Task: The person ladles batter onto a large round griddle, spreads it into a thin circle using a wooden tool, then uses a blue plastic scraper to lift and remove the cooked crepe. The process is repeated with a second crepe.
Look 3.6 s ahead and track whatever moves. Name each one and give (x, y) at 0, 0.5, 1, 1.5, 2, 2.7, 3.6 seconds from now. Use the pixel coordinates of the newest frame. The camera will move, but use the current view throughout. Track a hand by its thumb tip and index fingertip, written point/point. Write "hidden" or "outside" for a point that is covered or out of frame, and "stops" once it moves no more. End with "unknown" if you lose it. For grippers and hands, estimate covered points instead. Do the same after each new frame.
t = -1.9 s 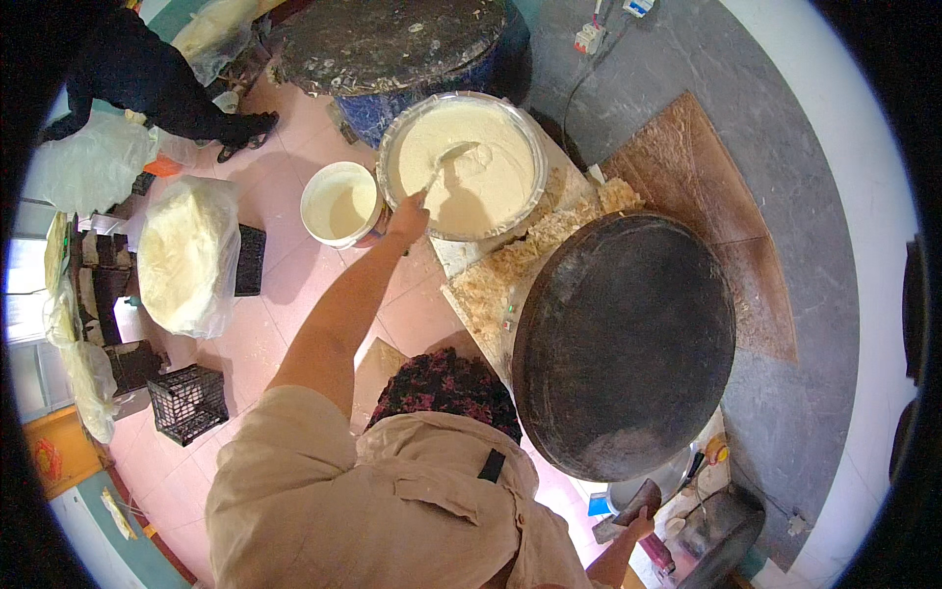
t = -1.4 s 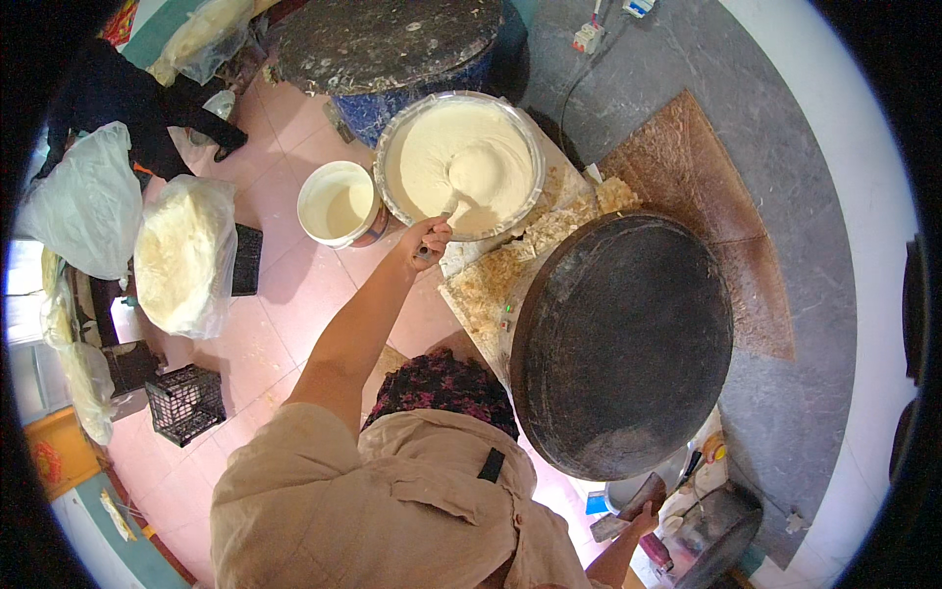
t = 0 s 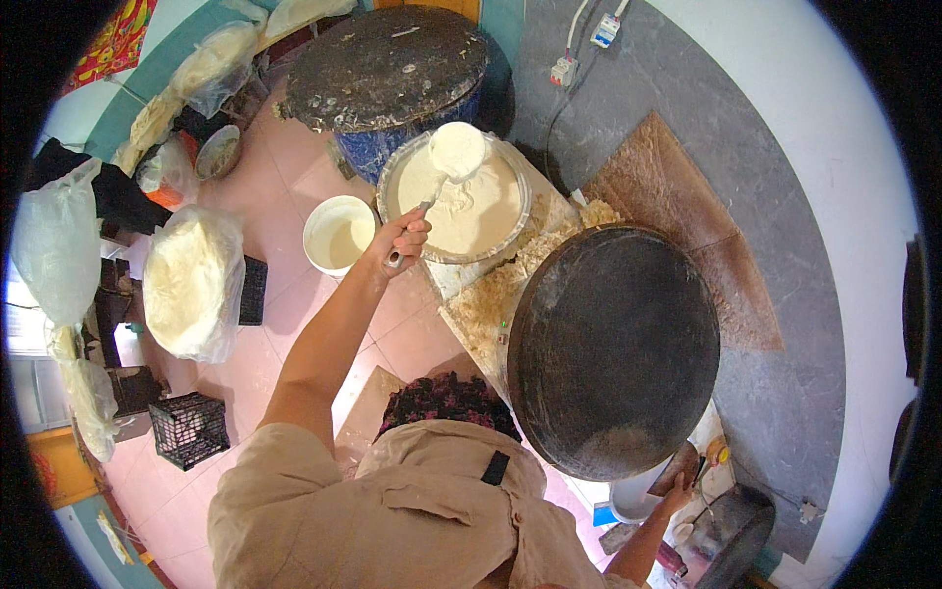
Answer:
metal ladle: (442, 184) (433, 201) (420, 203) (424, 179) (423, 175) (492, 194) (629, 255)
wooden batter spreader: (674, 471) (678, 465) (680, 466) (680, 475) (679, 478) (709, 455) (686, 275)
left hand: (417, 208)/(409, 223) (407, 226)/(402, 243) (396, 231)/(391, 250) (392, 232)/(393, 249) (397, 211)/(385, 234) (456, 220)/(449, 235) (603, 296)/(610, 273)
right hand: (681, 472)/(690, 476) (684, 466)/(691, 472) (686, 469)/(694, 474) (686, 477)/(692, 483) (685, 482)/(691, 485) (712, 466)/(715, 463) (695, 290)/(701, 284)

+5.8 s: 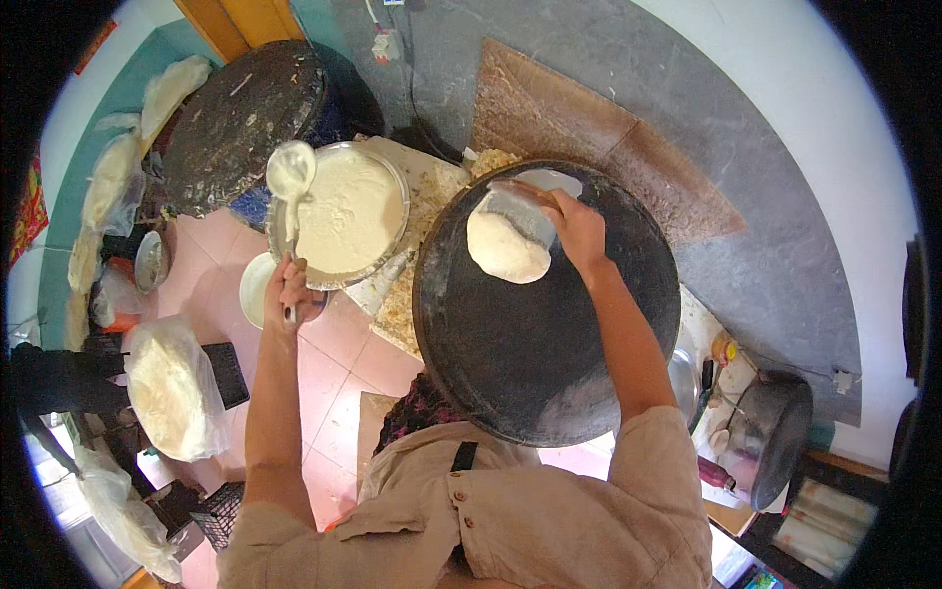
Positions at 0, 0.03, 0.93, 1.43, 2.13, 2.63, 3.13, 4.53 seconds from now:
metal ladle: (291, 211) (283, 222) (339, 261) stops
wooden batter spreader: (525, 197) (519, 200) (519, 311) (515, 330) (547, 365) (550, 386) (557, 397) (615, 369)
left hand: (286, 256)/(291, 270) (284, 259)/(289, 269) (316, 294)/(333, 301) (341, 342)/(355, 344) (377, 390)/(388, 368) (398, 432)/(403, 408) (401, 438)/(406, 416) (460, 387)/(475, 372)
right hand: (546, 210)/(552, 199) (542, 217)/(548, 206) (543, 314)/(547, 302) (543, 329)/(541, 312) (570, 353)/(562, 341) (571, 362)/(559, 356) (564, 372)/(553, 371) (620, 387)/(629, 380)

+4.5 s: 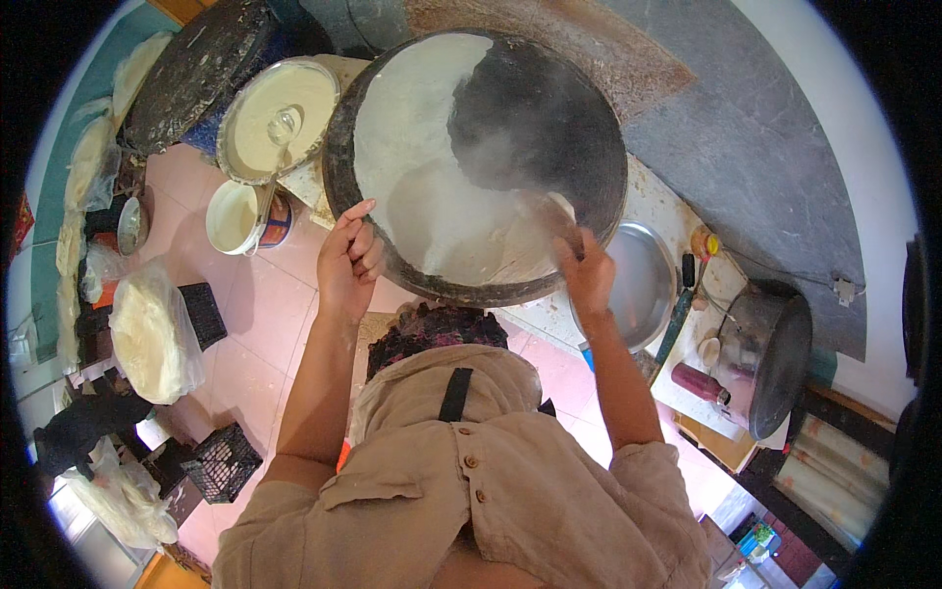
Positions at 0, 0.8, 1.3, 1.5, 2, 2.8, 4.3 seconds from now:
wooden batter spreader: (552, 221) (579, 170) (580, 149) (578, 195) (584, 167) (542, 77) (547, 44)
right hand: (560, 242)/(572, 235) (597, 195)/(608, 183) (603, 177)/(611, 166) (604, 203)/(608, 190) (614, 167)/(613, 160) (569, 78)/(567, 70) (559, 58)/(568, 49)

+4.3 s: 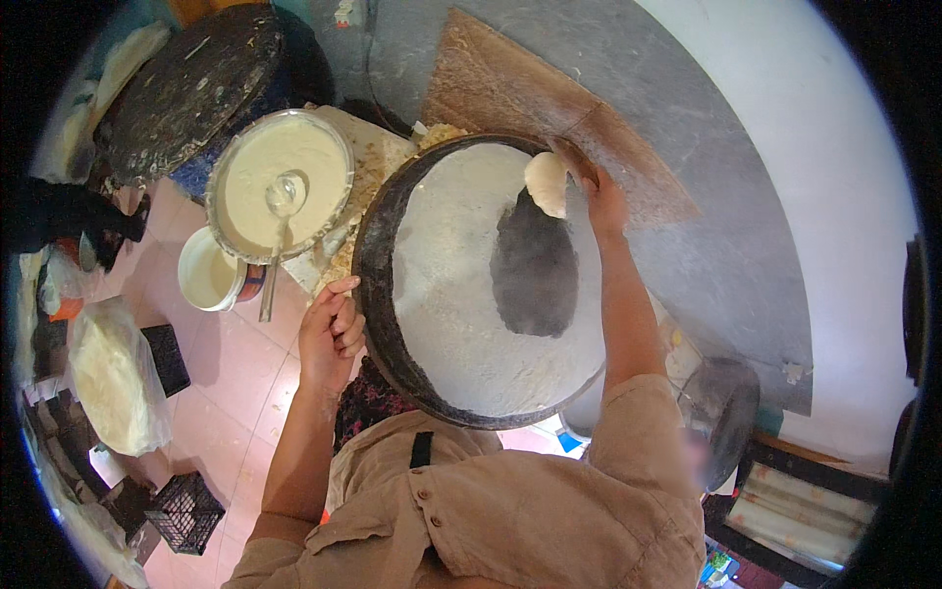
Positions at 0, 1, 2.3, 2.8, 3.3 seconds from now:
wooden batter spreader: (575, 162) (528, 266) (539, 333) (555, 298) (571, 243)
left hand: (338, 294)/(352, 281) (353, 316)/(368, 302) (376, 323)/(393, 309) (359, 326)/(376, 312) (378, 320)/(395, 306)
right hand: (585, 180)/(594, 170) (563, 271)/(557, 256) (568, 351)/(563, 339) (585, 310)/(582, 297) (612, 280)/(612, 265)

